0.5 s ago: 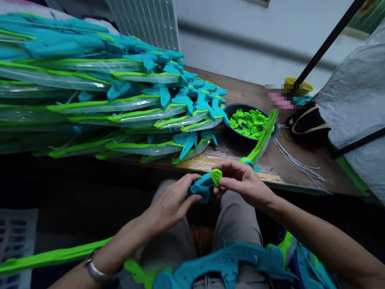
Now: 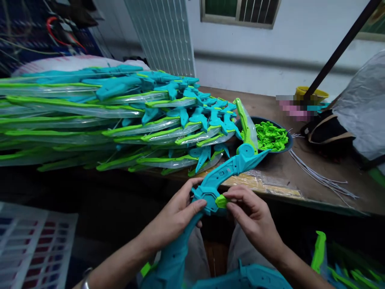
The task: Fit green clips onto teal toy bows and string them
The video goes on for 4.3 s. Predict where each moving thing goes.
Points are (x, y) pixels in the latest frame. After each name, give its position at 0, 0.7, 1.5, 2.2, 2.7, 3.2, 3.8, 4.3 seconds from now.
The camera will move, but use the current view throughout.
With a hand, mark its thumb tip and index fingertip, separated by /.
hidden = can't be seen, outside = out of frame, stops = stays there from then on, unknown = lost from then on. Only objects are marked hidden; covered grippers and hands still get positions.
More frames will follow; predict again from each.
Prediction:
teal and green toy bow: (207, 198) (208, 205) (200, 203) (199, 197) (198, 191) (201, 241) (203, 244) (217, 278)
small green plastic clip: (221, 201) (217, 206) (203, 208) hidden hidden hidden hidden hidden
small green plastic clip: hidden hidden hidden hidden (242, 153) (218, 247) (213, 249) hidden
left hand: (211, 198)/(208, 182) (212, 208)/(205, 188) unknown
right hand: (228, 204)/(222, 202) (227, 210)/(220, 211) (213, 208)/(211, 198) (246, 132)/(249, 132) (244, 154)/(238, 147) (228, 243)/(213, 243) (220, 248)/(211, 243) (223, 278)/(207, 260)

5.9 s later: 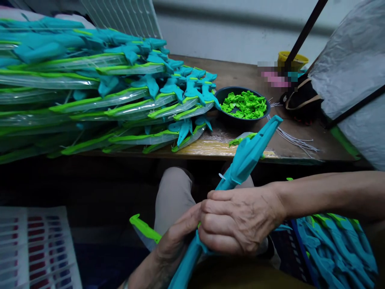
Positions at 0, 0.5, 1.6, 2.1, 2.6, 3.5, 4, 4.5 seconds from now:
teal and green toy bow: (208, 225) (182, 216) (184, 211) (197, 232) (197, 231) (187, 231) (177, 237) (194, 245)
small green plastic clip: hidden (190, 220) (186, 216) (195, 226) (204, 235) (192, 238) (185, 239) hidden
left hand: (205, 211)/(209, 212) (193, 209)/(195, 229) (190, 207)/(193, 221) unknown
right hand: (210, 244)/(201, 233) (188, 216)/(189, 212) (189, 222)/(188, 217) (185, 258)/(191, 247) (204, 239)/(203, 228) (201, 236)/(191, 228) (237, 177)/(239, 171) (236, 196)/(235, 185)

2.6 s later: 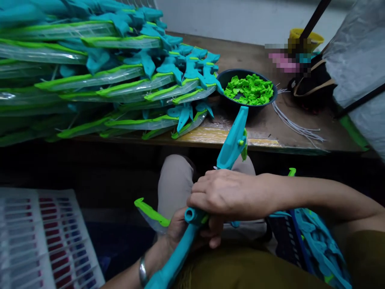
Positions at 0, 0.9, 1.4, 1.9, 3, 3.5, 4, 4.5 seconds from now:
teal and green toy bow: (197, 215) (188, 215) (178, 220) (196, 228) (188, 235) (179, 241) (175, 230) hidden
small green plastic clip: hidden hidden hidden hidden hidden (180, 246) (174, 236) hidden
small green plastic clip: (205, 219) (192, 221) (186, 222) hidden hidden hidden hidden hidden
right hand: (204, 222)/(204, 212) (202, 220)/(192, 212) (240, 163)/(242, 156) (237, 183)/(236, 172) (259, 185)/(260, 177) (246, 183)/(254, 172) (245, 177)/(249, 173) (285, 135)/(282, 136)

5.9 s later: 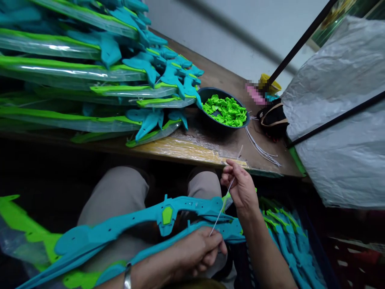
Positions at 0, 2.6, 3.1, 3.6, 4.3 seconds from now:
teal and green toy bow: (167, 215) (166, 223) (162, 220) (181, 224) (152, 251)
small green plastic clip: (167, 214) (166, 229) (162, 226) (180, 231) hidden
white bow string: (222, 207) (222, 215) (205, 198) (176, 168) hidden
right hand: (233, 164)/(227, 162) (246, 173)/(246, 172) unknown

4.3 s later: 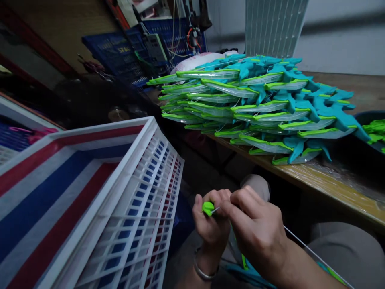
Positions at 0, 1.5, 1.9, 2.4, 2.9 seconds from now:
teal and green toy bow: (313, 271) (195, 224) (291, 276) (304, 273) (314, 277)
white bow string: (304, 245) (311, 246) (329, 235) (328, 224) (270, 202)
left hand: (199, 193)/(216, 216) (204, 193)/(219, 213) (215, 184)/(225, 190) (220, 180)/(222, 172) (225, 183)/(228, 183)
right hand: (226, 208)/(218, 206) (227, 205)/(221, 206) (226, 190)/(224, 193) (227, 179)/(225, 183) (248, 148)/(247, 157)

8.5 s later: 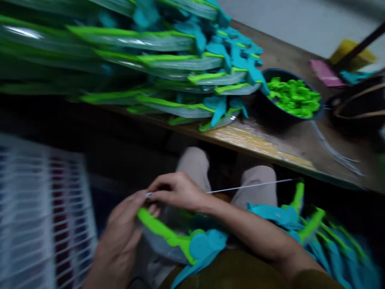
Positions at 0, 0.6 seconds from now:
left hand: (150, 198)/(147, 198) (141, 195)/(147, 201)
right hand: (138, 204)/(143, 200) (147, 203)/(153, 202)

